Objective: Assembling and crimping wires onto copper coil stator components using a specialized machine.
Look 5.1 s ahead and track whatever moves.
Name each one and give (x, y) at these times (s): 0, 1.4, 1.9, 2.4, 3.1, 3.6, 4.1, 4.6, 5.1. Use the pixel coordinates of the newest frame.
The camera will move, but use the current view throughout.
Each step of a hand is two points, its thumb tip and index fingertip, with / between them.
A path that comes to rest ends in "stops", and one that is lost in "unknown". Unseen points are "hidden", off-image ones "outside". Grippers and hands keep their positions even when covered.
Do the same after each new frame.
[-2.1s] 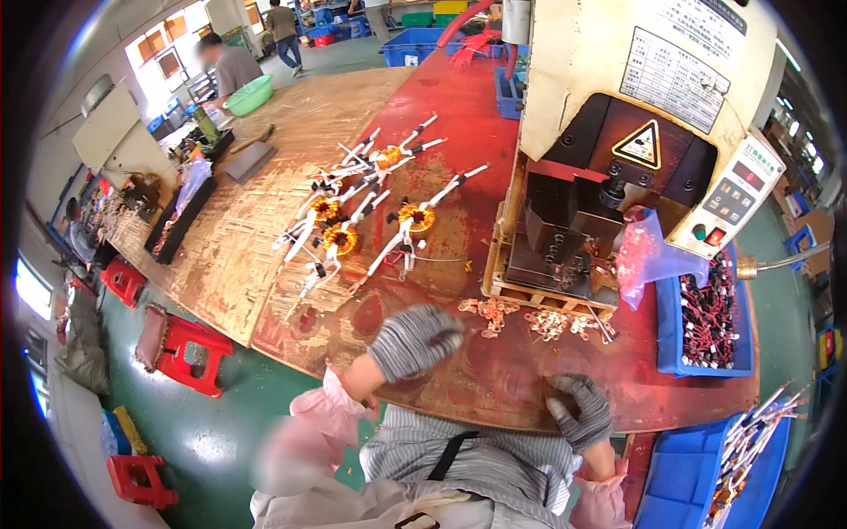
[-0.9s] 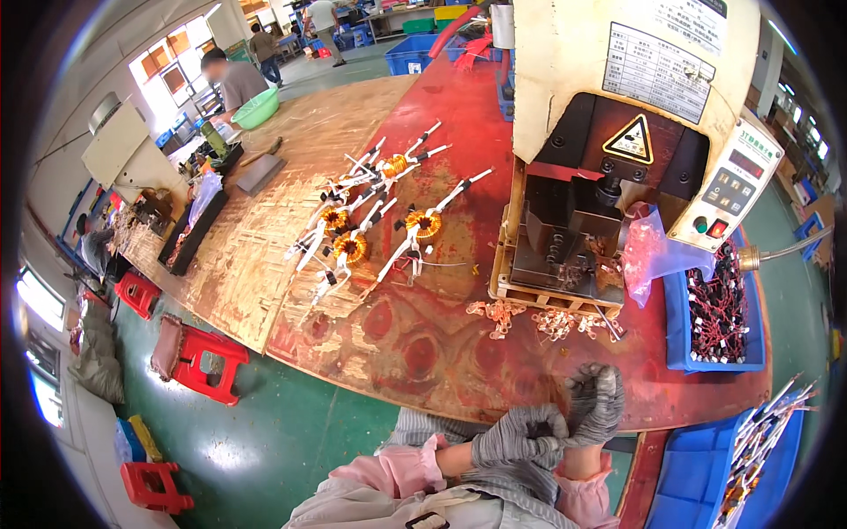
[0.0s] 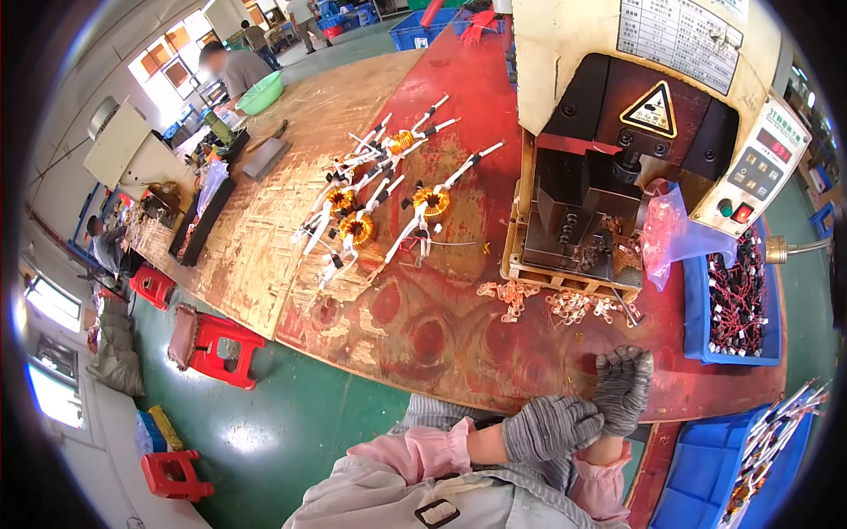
copper coil with white leads: (431, 200) (434, 200) (352, 167) (415, 405) (511, 389) (437, 354) (445, 242) (409, 224) (425, 226)
left hand: (583, 439)/(599, 422) (446, 222)/(428, 190) (358, 178)/(357, 171) (422, 430)/(436, 387) (467, 452)/(493, 414) (427, 404)/(472, 358) (419, 279)/(458, 240) (396, 251)/(422, 213) (408, 249)/(439, 223)
right hand: (649, 359)/(635, 352) (676, 392)/(664, 406) (660, 368)/(639, 368) (459, 431)/(452, 405) (514, 425)/(513, 394) (527, 414)/(524, 382) (601, 340)/(577, 361) (518, 331)/(518, 317) (593, 308)/(590, 300)

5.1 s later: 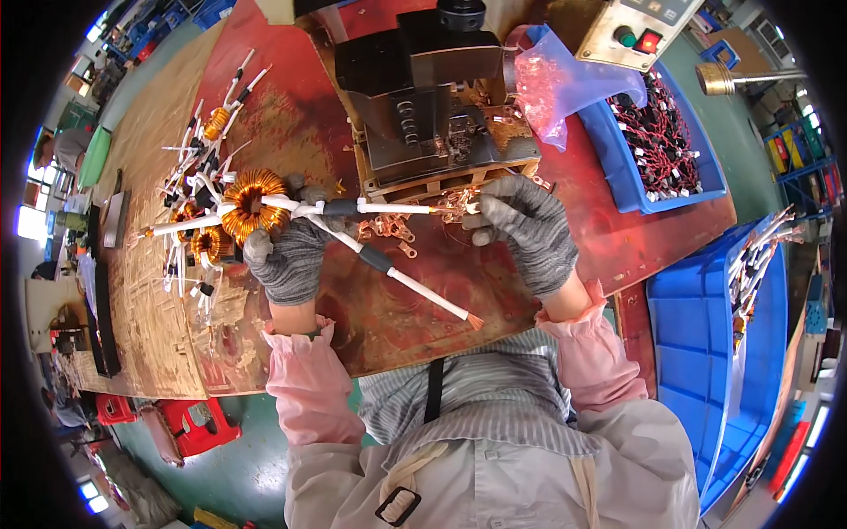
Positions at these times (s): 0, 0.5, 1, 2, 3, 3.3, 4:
copper coil with white leads: (255, 205) (259, 204) (259, 199) (256, 203) (243, 207) (202, 242) (194, 242)
copper ring terminal: (468, 205) (450, 209) (444, 156) (433, 134) (400, 341) (401, 306) (377, 290)
left hand: (251, 241)/(273, 190) (254, 242)/(290, 182) (263, 223)/(297, 173) (252, 207)/(277, 173) (212, 260)/(252, 181) (193, 292)/(199, 214) (190, 273)/(199, 203)
right hand: (490, 204)/(483, 195) (477, 207)/(467, 191) (465, 155)/(459, 138) (448, 133)/(443, 119) (478, 245)/(476, 259) (503, 193)/(484, 225) (470, 221)/(457, 223)

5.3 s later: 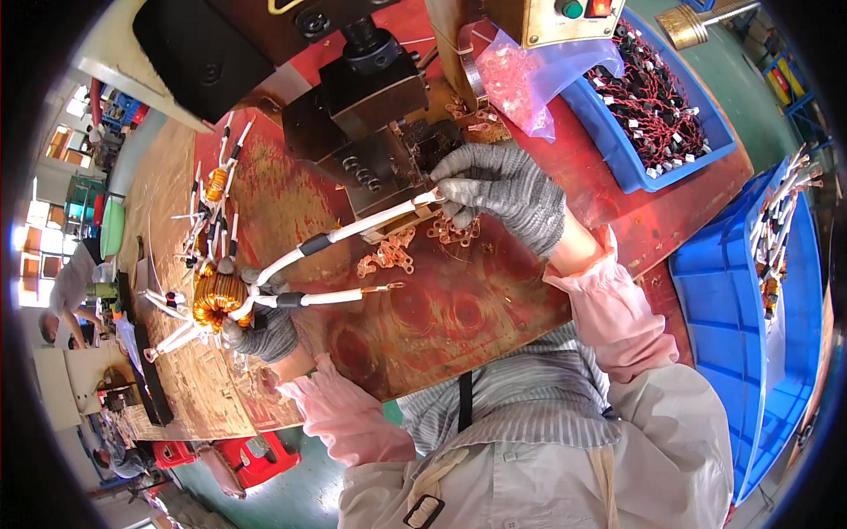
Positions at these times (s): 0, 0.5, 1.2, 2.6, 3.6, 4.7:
copper coil with white leads: (221, 300) (227, 283) (225, 284) (243, 287) (644, 353) hidden
copper coil with white leads: hidden hidden hidden (214, 315) hidden (239, 287)
copper ring terminal: (389, 286) (375, 251) (372, 251) (421, 361) hidden hidden
copper ring terminal: (433, 197) (412, 168) (407, 161) hidden hidden hidden
left hand: (225, 325)/(214, 264) (228, 303)/(229, 255) (229, 302)/(224, 255) (237, 319)/(249, 247) (584, 421)/(592, 318) (253, 302)/(225, 292)
right hand: (453, 185)/(440, 176) (428, 154)/(424, 148) (424, 151)/(421, 143) (473, 380)/(477, 372) (669, 352)/(683, 329) (781, 298)/(786, 280)

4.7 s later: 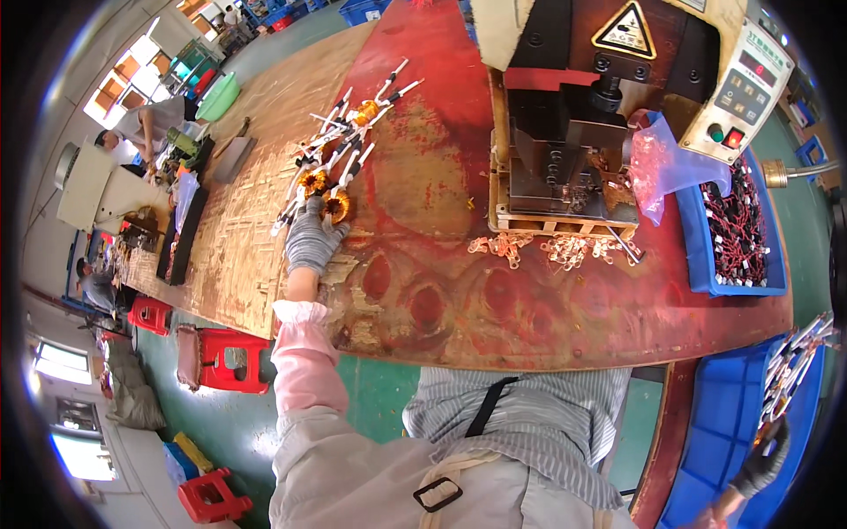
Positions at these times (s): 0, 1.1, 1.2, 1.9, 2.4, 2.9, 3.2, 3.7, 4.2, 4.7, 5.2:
copper coil with white leads: (335, 206) (453, 421) (471, 396) (493, 321) (470, 212) (369, 190) (393, 192) stops
copper ring terminal: hidden hidden hidden hidden hidden hidden hidden hidden (560, 228) (554, 223) (561, 195)
left hand: (342, 226)/(320, 203) (429, 437)/(448, 405) (432, 408)/(442, 379) (504, 359)/(517, 304) (473, 244)/(483, 221) (364, 212)/(397, 169) (388, 214)/(420, 176) (387, 213)/(417, 173) (388, 212)/(416, 174) (398, 215)/(425, 172) (418, 212)/(422, 177)
right hand: (771, 433)/(781, 418) (501, 407)/(486, 371) (504, 404)/(499, 360) (529, 365)/(531, 332) (584, 305)/(577, 309) (585, 265)/(589, 265) (561, 264)/(561, 252) (545, 282)/(544, 268) (575, 236)/(565, 225) (573, 229)/(561, 214) (579, 196)/(574, 189)

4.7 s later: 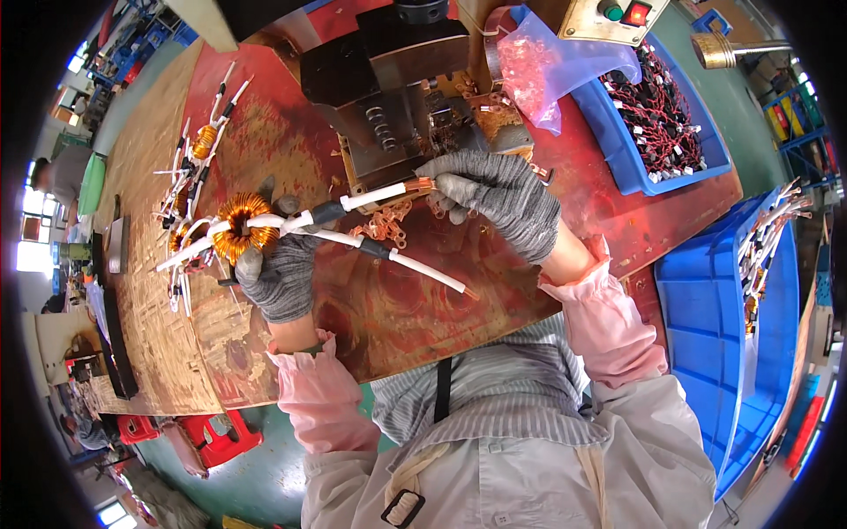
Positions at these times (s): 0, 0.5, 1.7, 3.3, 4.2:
copper coil with white leads: (245, 226) (248, 220) (248, 214) (201, 265) (205, 257)
copper ring terminal: (423, 184) (422, 147) hidden (367, 276) (365, 276)
copper ring terminal: hidden hidden hidden (471, 233) (454, 219)
left hand: (249, 255)/(266, 187) (271, 239)/(267, 193) (264, 228)/(268, 191) (210, 309)/(203, 220) (208, 309)/(205, 217)
right hand: (449, 183)/(430, 169) (443, 140)/(437, 133) (477, 130)/(477, 125) (483, 232)/(479, 218) (470, 221)/(453, 207)

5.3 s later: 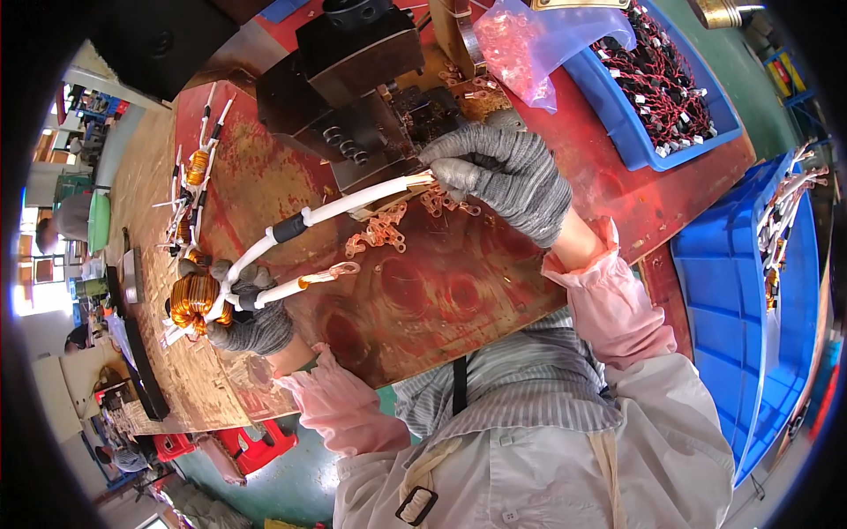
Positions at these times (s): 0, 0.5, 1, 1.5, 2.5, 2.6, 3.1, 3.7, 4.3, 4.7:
copper coil with white leads: (199, 302) (198, 299) (197, 301) (198, 302) (209, 293) (206, 292) (207, 291) (206, 279) (230, 313) (283, 325)
copper ring terminal: (343, 268) (336, 269) (336, 270) (344, 261) (360, 226) (361, 224) (361, 223) (356, 212) (447, 339) hidden
copper ring terminal: (427, 177) (434, 181) (427, 186) (427, 191) (400, 134) (399, 131) (393, 132) hidden hidden hidden
left hand: (217, 344)/(191, 266) (214, 337)/(191, 264) (212, 335)/(187, 266) (216, 341)/(190, 266) (232, 311)/(205, 254) (233, 310)/(206, 253) (230, 310)/(208, 254) (227, 303)/(215, 253) (225, 355)/(227, 249) (234, 386)/(216, 275)
right hand: (444, 173)/(434, 159) (452, 178)/(439, 158) (452, 185)/(438, 164) (450, 183)/(433, 171) (417, 121)/(409, 112) (414, 119)/(406, 111) (424, 111)/(422, 101) (467, 84)/(463, 77) (444, 312)/(435, 291) (360, 437)/(339, 428)

